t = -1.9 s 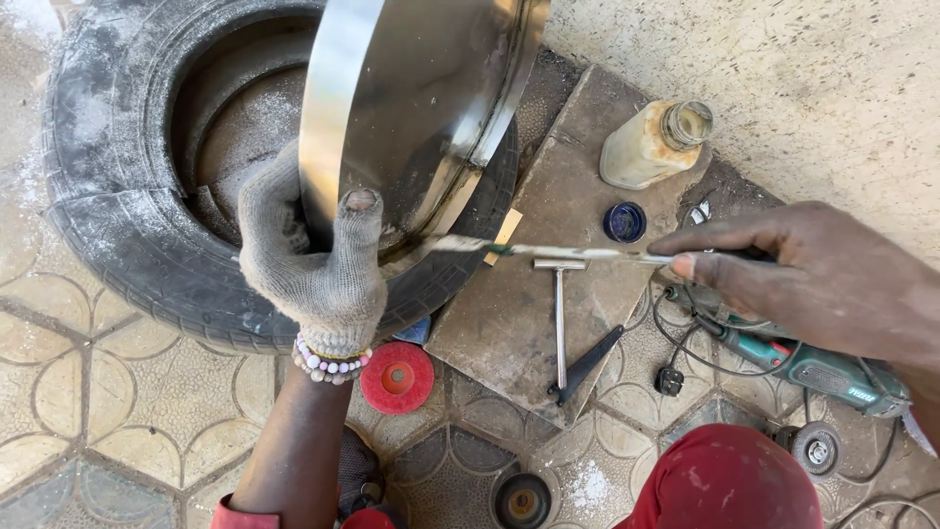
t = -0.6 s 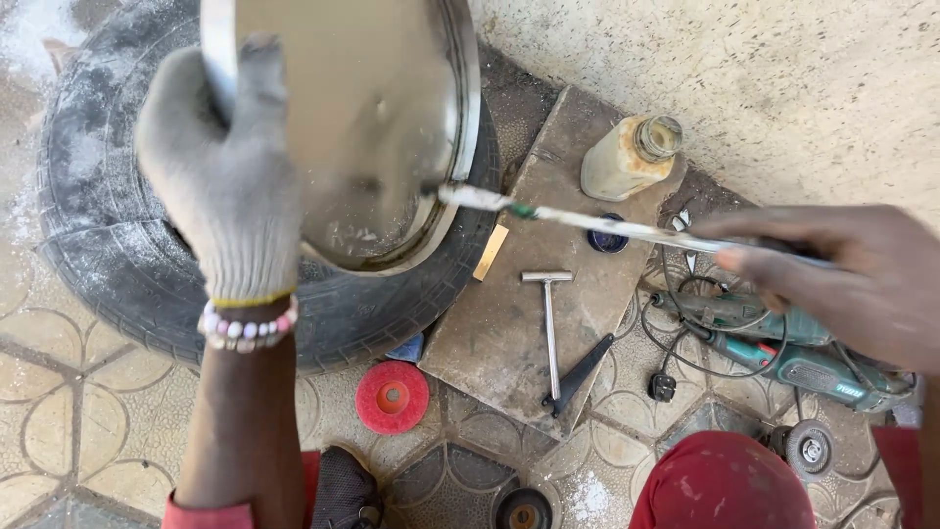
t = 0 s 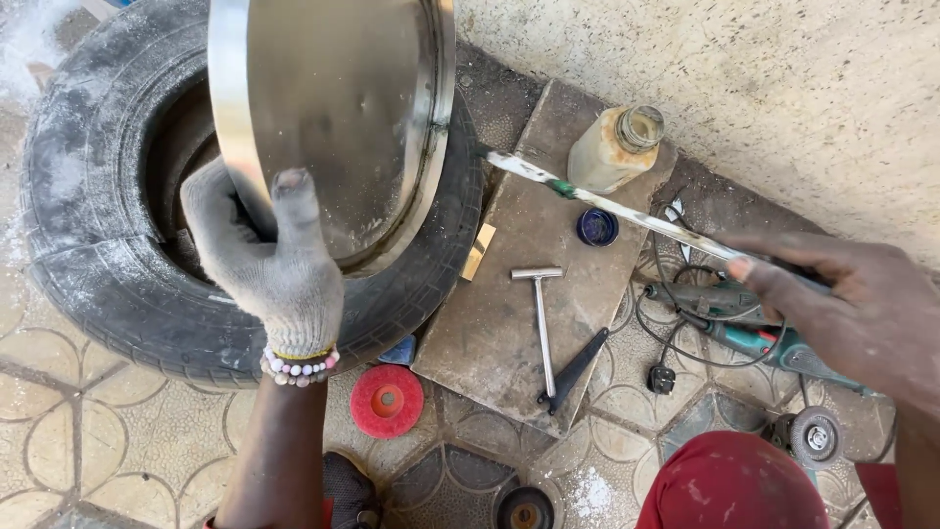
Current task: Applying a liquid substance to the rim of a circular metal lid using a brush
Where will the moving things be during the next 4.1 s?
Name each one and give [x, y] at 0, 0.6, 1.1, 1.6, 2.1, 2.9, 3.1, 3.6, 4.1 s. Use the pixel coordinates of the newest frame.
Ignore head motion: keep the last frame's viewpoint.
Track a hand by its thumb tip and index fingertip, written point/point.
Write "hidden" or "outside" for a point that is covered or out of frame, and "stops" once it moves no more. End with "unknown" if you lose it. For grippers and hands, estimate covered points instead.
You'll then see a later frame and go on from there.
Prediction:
round metal lid: [335, 118] [414, 151] [380, 124] [346, 110] [357, 117] [365, 135] [376, 124] [378, 104] [370, 130]
long thin brush: [646, 220] [653, 230] [641, 236] [619, 221] [571, 235] [559, 226] [558, 252] [576, 256] [554, 274]
left hand: [292, 173]/[266, 183] [336, 190]/[320, 184] [331, 224]/[314, 226] [265, 158]/[276, 163] [300, 199]/[308, 206] [314, 250]/[311, 232] [305, 210]/[296, 165] [294, 136]/[309, 143] [275, 220]/[289, 212]
right hand: [739, 264]/[722, 241] [764, 287]/[745, 259] [736, 287]/[720, 256] [703, 273]/[693, 247] [634, 266]/[624, 249] [657, 227]/[629, 229] [648, 246]/[624, 249] [657, 260]/[632, 265] [641, 252]/[624, 258]

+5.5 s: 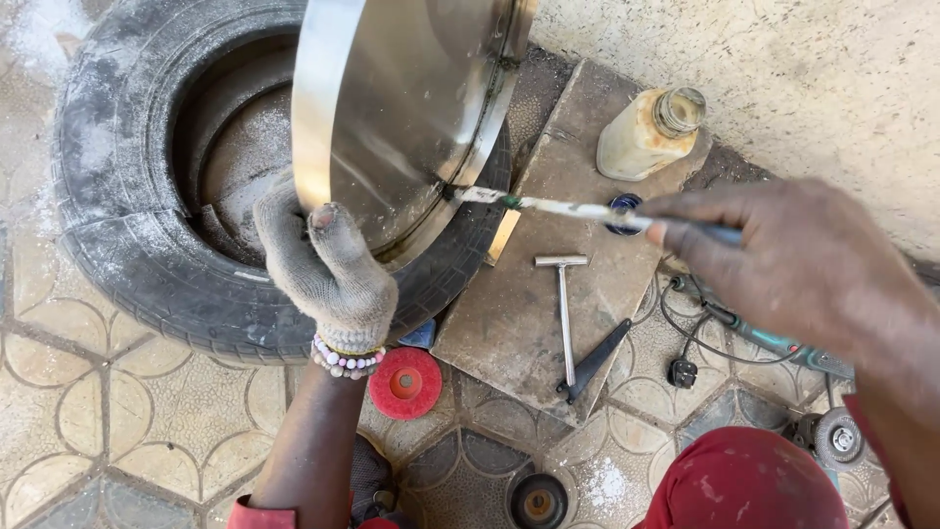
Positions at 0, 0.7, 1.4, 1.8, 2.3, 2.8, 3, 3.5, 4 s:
round metal lid: [411, 110] [326, 75] [549, 167] [527, 160] [475, 152] [389, 111] [407, 93] [418, 95] [455, 116]
long thin brush: [587, 212] [749, 144] [737, 143] outside [861, 222] [689, 224] [670, 229] [623, 218] [608, 283]
left hand: [315, 211]/[332, 208] [243, 173]/[254, 184] [473, 161]/[436, 188] [445, 151]/[426, 192] [380, 140]/[370, 151] [249, 95]/[266, 105] [284, 111]/[281, 92] [333, 150]/[290, 125] [370, 212]/[322, 179]
right hand: [650, 231]/[648, 223] [862, 279]/[831, 248] [832, 254]/[815, 240] outside/[918, 227] [857, 285]/[852, 259] [799, 331]/[778, 292] [767, 315]/[761, 281] [683, 262]/[669, 236] [712, 307]/[669, 295]

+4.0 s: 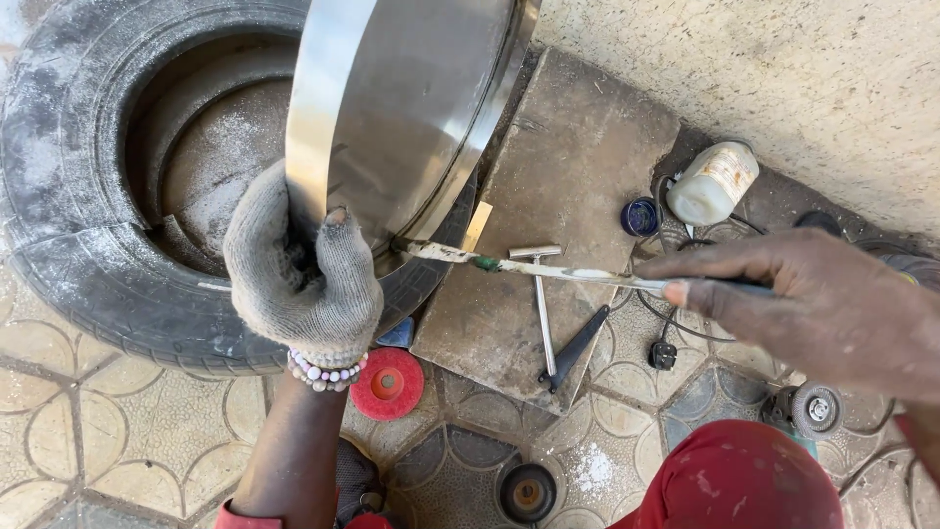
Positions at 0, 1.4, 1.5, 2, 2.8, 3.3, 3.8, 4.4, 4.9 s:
round metal lid: [408, 115] [381, 129] [376, 126] [356, 96] [277, 79] [345, 108] [398, 117] stops
long thin brush: [580, 275] [597, 133] [598, 176] [620, 245] [638, 239] [603, 236] [572, 293] [568, 257] [588, 196]
left hand: [326, 217]/[274, 186] [306, 241]/[263, 210] [300, 241]/[259, 211] [266, 43]/[243, 91] [150, 184]/[179, 161] [252, 226]/[261, 214] [320, 265]/[289, 228] [317, 277]/[300, 239] [324, 269]/[287, 231]
right hand: [681, 294]/[641, 284] [689, 127]/[679, 117] [701, 198]/[666, 196] [770, 289]/[721, 260] [759, 315]/[731, 282] [682, 274]/[663, 249] [663, 327]/[633, 301] [665, 270]/[631, 250] [651, 226]/[649, 205]

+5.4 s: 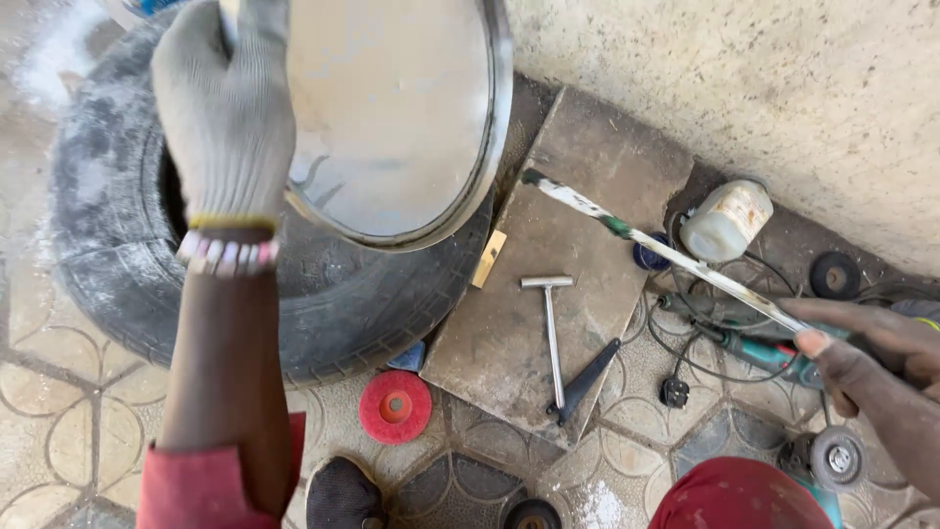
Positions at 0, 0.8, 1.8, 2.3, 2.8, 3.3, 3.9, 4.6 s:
round metal lid: [385, 100] [396, 80] [395, 116] [378, 98] [450, 60] [440, 68] [430, 67] [422, 67]
long thin brush: [683, 262] [632, 192] [555, 225] [550, 218] [562, 146] [526, 175] [523, 166] [508, 175]
left hand: outside/[235, 71] [318, 65]/[302, 95] [311, 180]/[307, 163] [283, 55]/[283, 118] [373, 32]/[351, 62] [354, 49]/[347, 73] [344, 49]/[334, 78] [327, 52]/[319, 88]
right hand: [812, 336]/[782, 307] [705, 254]/[691, 222] [664, 226]/[630, 232] [631, 214]/[617, 208] [646, 169]/[608, 156] [622, 193]/[585, 192] [623, 179]/[592, 179] [615, 190]/[573, 184]

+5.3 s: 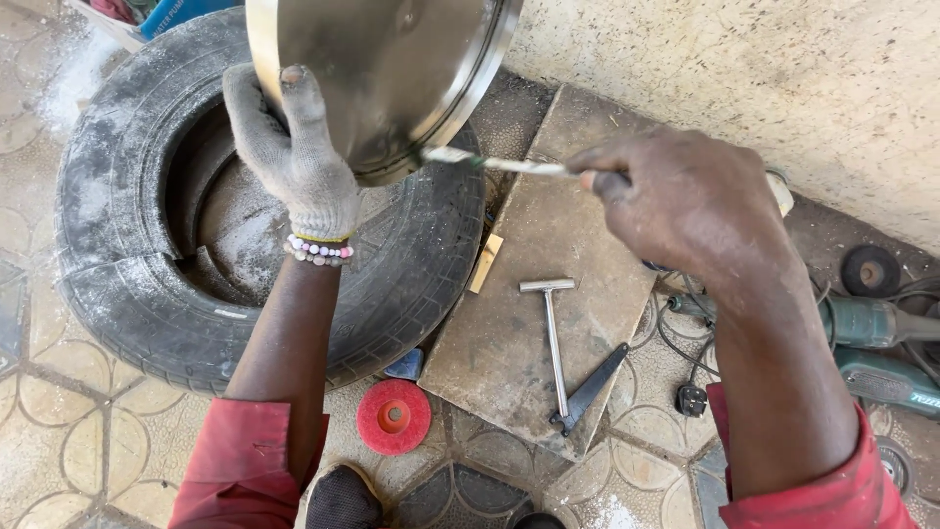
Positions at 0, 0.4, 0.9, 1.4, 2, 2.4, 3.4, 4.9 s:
round metal lid: [385, 71] [393, 50] [387, 59] [401, 62] [414, 70] [386, 76] [386, 87] [383, 84]
long thin brush: [507, 165] [558, 135] [558, 122] [519, 163] [525, 171] [533, 162] [503, 173] [474, 193]
left hand: [291, 73]/[296, 103] outside/[234, 7] [259, 22]/[280, 72] [286, 40]/[304, 73] outside outside/[242, 55] outside/[244, 74] outside/[243, 49]
right hand: [604, 174]/[567, 170] [656, 145]/[626, 138] [654, 149]/[625, 138] [612, 168]/[588, 167] [616, 173]/[599, 165] [618, 179]/[605, 183] [599, 169]/[576, 166] [560, 198]/[528, 182]

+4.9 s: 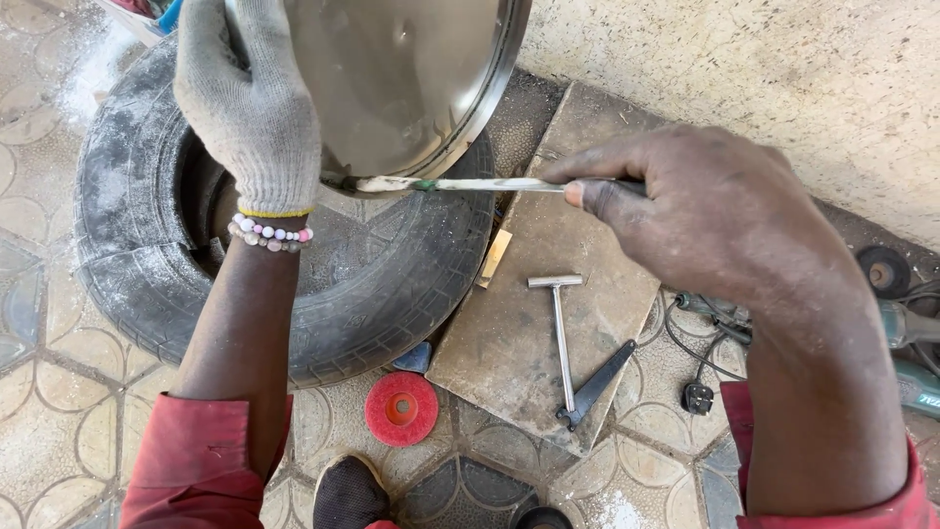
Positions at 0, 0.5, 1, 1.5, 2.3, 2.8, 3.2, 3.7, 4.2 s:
round metal lid: [397, 76] [370, 66] [393, 56] [413, 66] [402, 68] stops
long thin brush: [485, 185] [533, 149] [585, 107] [539, 168] [495, 180] [521, 175] [540, 162] [535, 170] [505, 182]
left hand: outside/[261, 41] outside/[206, 26] [271, 2]/[285, 63] [294, 40]/[316, 83] [267, 58]/[294, 104] outside/[236, 19] [260, 20]/[287, 61] [251, 17]/[280, 69] [253, 33]/[281, 77]
right hand: [570, 191]/[539, 175] [636, 152]/[609, 150] [660, 133]/[649, 122] [630, 177]/[600, 168] [603, 176]/[576, 176] [615, 178]/[591, 174] [633, 164]/[613, 163] [633, 180]/[606, 178] [619, 183]/[574, 181]

